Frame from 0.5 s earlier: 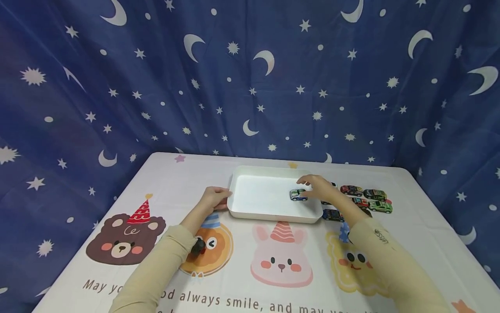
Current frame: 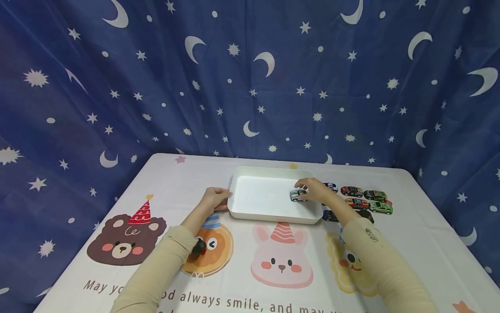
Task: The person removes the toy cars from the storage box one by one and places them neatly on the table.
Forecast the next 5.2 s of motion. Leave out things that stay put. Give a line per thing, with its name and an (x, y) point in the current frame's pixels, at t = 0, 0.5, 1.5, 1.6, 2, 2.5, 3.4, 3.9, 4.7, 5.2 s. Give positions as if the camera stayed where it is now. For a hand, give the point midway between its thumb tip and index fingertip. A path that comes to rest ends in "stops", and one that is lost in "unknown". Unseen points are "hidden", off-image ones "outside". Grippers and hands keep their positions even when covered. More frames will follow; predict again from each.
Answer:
white and green toy car: (298, 195) (299, 194) (300, 193) (300, 194) (301, 194) (307, 194) (333, 198) (354, 205) (389, 211) (388, 216)
right hand: (295, 193) (295, 196) (297, 195) (297, 196) (298, 196) (304, 196) (333, 199) (348, 206) (384, 213) (385, 219)

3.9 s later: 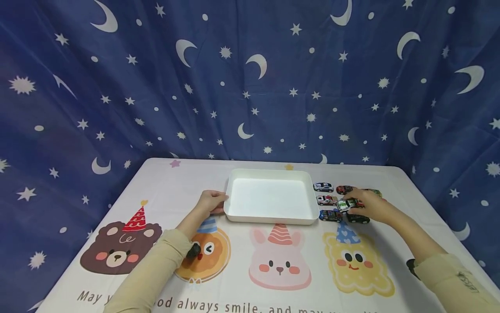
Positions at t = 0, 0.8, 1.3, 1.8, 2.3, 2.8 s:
white and green toy car: (349, 204) (384, 209) (383, 214) (380, 217) stops
right hand: (344, 206) (379, 211) (380, 217) stops

